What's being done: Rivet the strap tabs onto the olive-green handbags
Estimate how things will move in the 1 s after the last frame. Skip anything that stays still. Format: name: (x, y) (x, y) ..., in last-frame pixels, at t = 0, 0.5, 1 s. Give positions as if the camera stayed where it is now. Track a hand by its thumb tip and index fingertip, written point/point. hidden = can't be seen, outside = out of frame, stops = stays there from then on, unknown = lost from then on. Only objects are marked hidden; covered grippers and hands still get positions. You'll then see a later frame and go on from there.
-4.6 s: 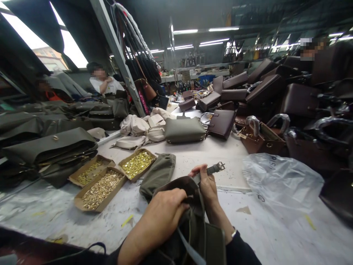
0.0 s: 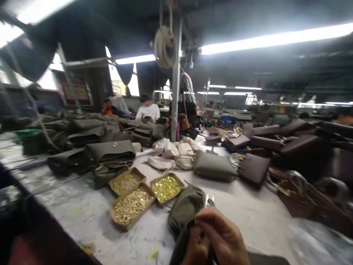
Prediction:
olive-green handbag: (201, 252) outside outside
olive strap tab with buckle: (209, 204) (220, 212) (225, 212)
right hand: (198, 221)/(195, 221) (236, 244)/(232, 247) (241, 246)/(240, 247)

